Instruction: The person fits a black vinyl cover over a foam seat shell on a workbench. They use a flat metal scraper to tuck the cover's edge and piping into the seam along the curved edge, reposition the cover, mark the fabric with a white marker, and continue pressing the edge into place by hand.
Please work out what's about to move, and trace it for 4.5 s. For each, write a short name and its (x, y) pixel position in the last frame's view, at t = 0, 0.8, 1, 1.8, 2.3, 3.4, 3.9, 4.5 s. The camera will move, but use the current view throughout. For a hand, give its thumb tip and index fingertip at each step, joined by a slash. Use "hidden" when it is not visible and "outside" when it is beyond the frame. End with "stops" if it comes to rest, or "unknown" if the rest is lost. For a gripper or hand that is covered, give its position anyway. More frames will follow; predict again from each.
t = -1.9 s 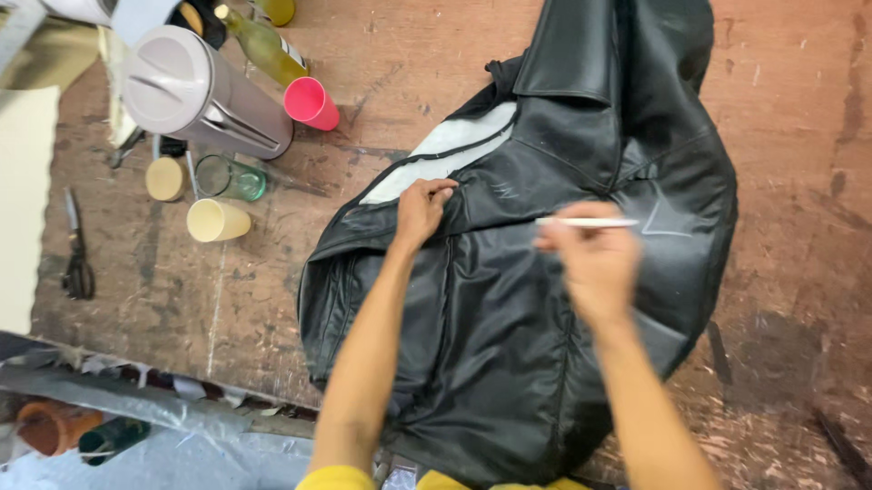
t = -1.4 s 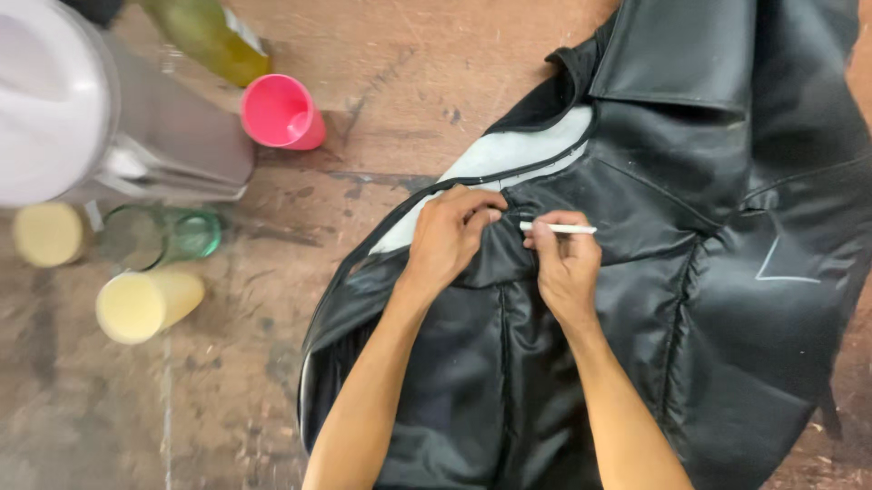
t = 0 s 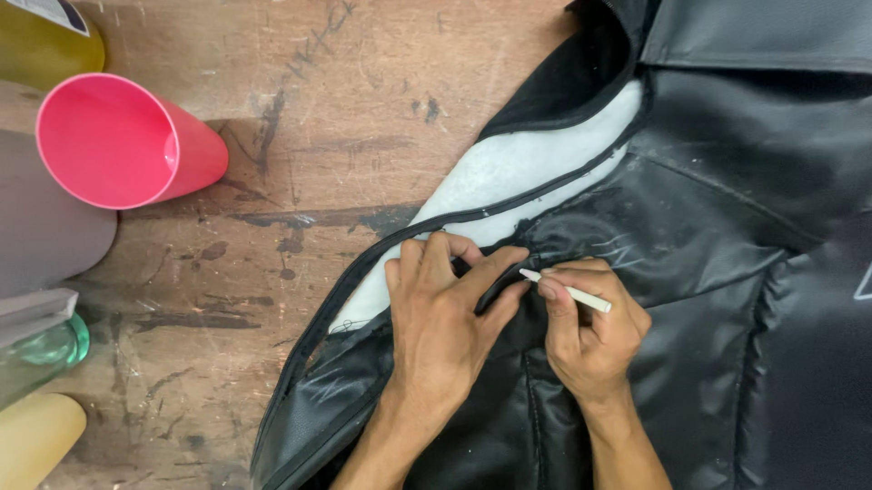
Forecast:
black vinyl seat cover: (668, 306) (659, 303) (669, 301) (673, 304) (665, 297) (676, 300) (688, 306) (686, 308)
white marker: (567, 290) (583, 289) (590, 285) (552, 296) (546, 302) (598, 271) stops
left hand: (521, 293)/(519, 247) (524, 300)/(517, 246) (518, 288)/(517, 248) (501, 271)/(500, 255) (497, 266)/(495, 251) (491, 344)/(509, 299) (498, 325)/(495, 303) (464, 283)/(464, 274)
right hand: (551, 273)/(556, 274) (565, 272)/(570, 274) (565, 271)/(578, 269) (526, 284)/(542, 277) (523, 284)/(536, 284) (583, 261)/(591, 259) (582, 257)/(589, 258) (574, 258)/(581, 257)

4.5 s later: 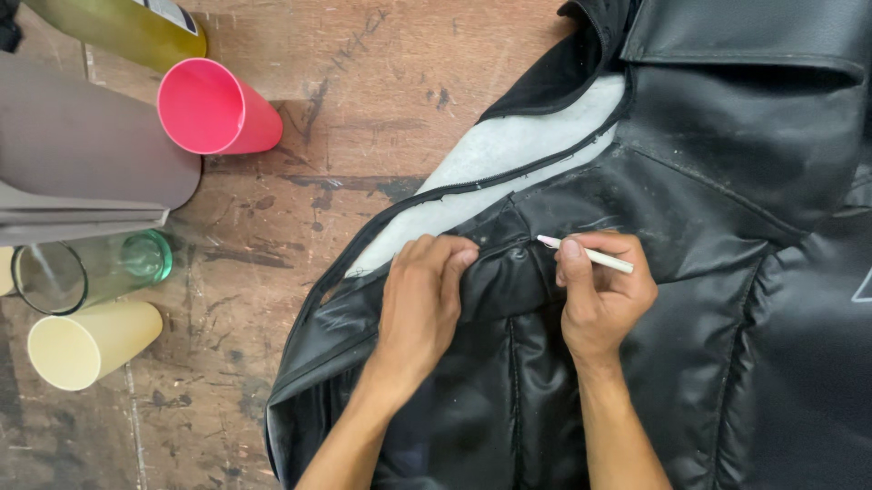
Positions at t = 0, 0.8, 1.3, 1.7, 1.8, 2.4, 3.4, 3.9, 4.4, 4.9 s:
left hand: (466, 254)/(468, 247) (468, 245)/(465, 247) (469, 245)/(466, 246) (485, 258)/(474, 248) (481, 255)/(474, 247) (474, 248)/(473, 244) (483, 261)/(483, 243) (487, 280)/(499, 256) stops

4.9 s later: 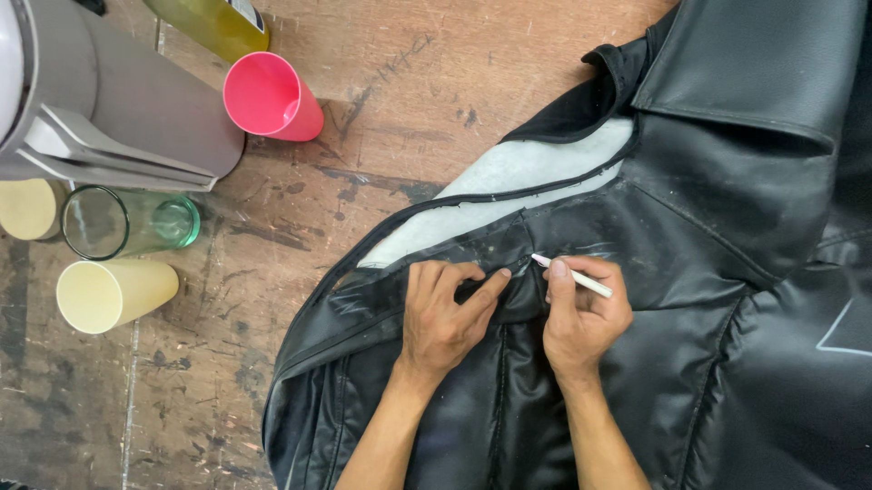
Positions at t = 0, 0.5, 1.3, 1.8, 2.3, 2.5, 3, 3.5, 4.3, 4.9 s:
black vinyl seat cover: (651, 313) (652, 316) (656, 316) (654, 317) (663, 324) (658, 342) (626, 340) (628, 359) (696, 399) outside
white marker: (572, 275) (572, 276) (571, 278) (572, 277) (567, 277) (605, 279) outside outside outside outside
left hand: (490, 292)/(507, 271) (491, 292)/(507, 270) (492, 281)/(493, 268) (485, 262)/(482, 252) (486, 269)/(479, 262) (481, 266)/(476, 266) (428, 230)/(421, 234) (531, 330)/(538, 298) outside outside/(707, 391)
right hand: (560, 264)/(566, 261) (559, 265)/(566, 263) (558, 266)/(563, 265) (558, 265)/(564, 266) (555, 267)/(560, 260) (602, 286)/(595, 265) outside outside outside outside

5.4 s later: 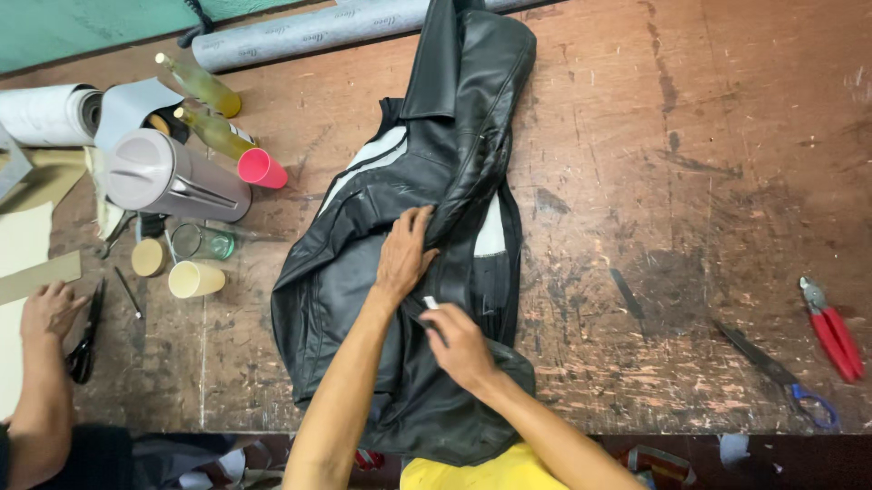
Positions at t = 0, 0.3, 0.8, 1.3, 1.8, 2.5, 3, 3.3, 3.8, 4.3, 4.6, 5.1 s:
black vinyl seat cover: (416, 252) (410, 244) (410, 236) (414, 243) (419, 243) (419, 240) (415, 231) (415, 225) (415, 214) stops
white marker: (433, 308) (510, 248) (508, 239) (521, 258) (529, 272) (530, 273) (540, 213) (514, 169) (511, 177) (496, 169) stops
left hand: (440, 248)/(430, 201) (436, 202)/(437, 192) (467, 200)/(469, 157) (449, 179)/(442, 170) (461, 198)/(467, 162) (480, 196)/(502, 169) (477, 211)/(495, 168) (472, 204)/(489, 164) (484, 172)/(485, 163) stops
right hand: (431, 327)/(425, 314) (481, 245)/(498, 237) (474, 234)/(502, 225) (491, 259)/(517, 249) (501, 277)/(525, 267) (506, 276)/(529, 269) (531, 216)/(536, 208) (514, 165)/(514, 158) (505, 179)/(510, 176) (495, 173)/(499, 170) stops

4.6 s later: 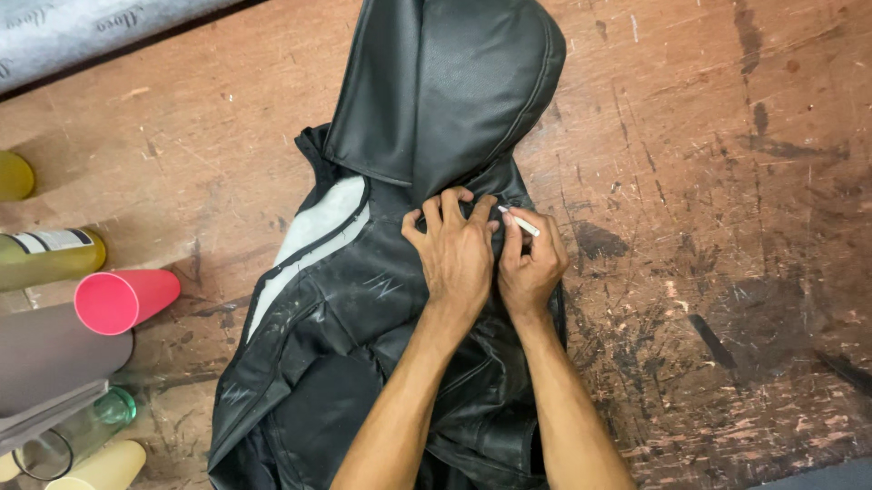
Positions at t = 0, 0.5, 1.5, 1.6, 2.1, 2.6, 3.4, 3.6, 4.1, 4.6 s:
black vinyl seat cover: (409, 306) (406, 305) (412, 308) (412, 310) (401, 336) (444, 317) (461, 330) (458, 309) (457, 315) (457, 323)
white marker: (519, 220) (517, 220) (596, 226) (637, 229) (772, 251) (770, 263) stops
flat metal scraper blade: (711, 340) (711, 340) (711, 340) (711, 340) (711, 340) (711, 340) hidden hidden hidden (725, 361)
left hand: (492, 223)/(489, 198) (492, 224)/(488, 195) (493, 223)/(491, 196) (493, 222)/(491, 194) (510, 340)/(452, 281) (686, 355)/(679, 292) (316, 305)/(290, 309) (251, 278)/(217, 273) (274, 345)/(211, 330) (403, 425)/(371, 405)
right hand: (511, 214)/(515, 208) (511, 215)/(516, 210) (589, 217)/(589, 215) (627, 222)/(625, 219) (751, 248)/(781, 249) (674, 360)/(671, 328) (702, 309)/(727, 291) (744, 347)/(762, 333) (838, 351)/(859, 337) (717, 365)/(732, 342)

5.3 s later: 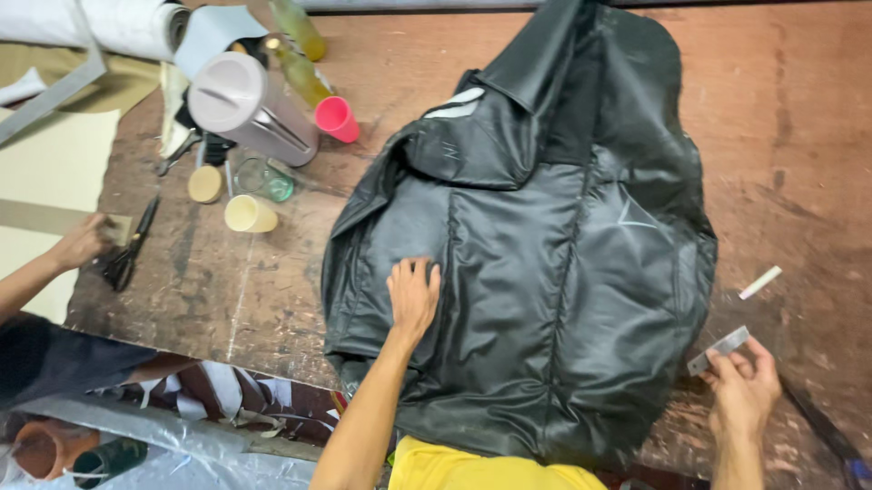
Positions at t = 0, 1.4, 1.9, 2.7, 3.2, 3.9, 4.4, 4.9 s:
black vinyl seat cover: (525, 245) (479, 209) (490, 236) (487, 235) (480, 235) (483, 238) stops
flat metal scraper blade: (718, 350) (434, 229) (402, 250) (399, 260) (400, 255) (386, 267) (379, 271) (378, 273)
left hand: (436, 268)/(427, 256) (377, 225)/(375, 217) (373, 233)/(373, 234) (372, 243)/(369, 242) (350, 234)/(349, 234) (369, 253)/(368, 253) (365, 257)/(366, 257) (362, 259)/(364, 258)
right hand: (713, 350)/(740, 333) (433, 220)/(430, 206) (400, 237)/(398, 229) (395, 249)/(390, 242) (394, 242)/(391, 237) (386, 248)/(387, 239) (376, 254)/(379, 247) (373, 256)/(375, 249)

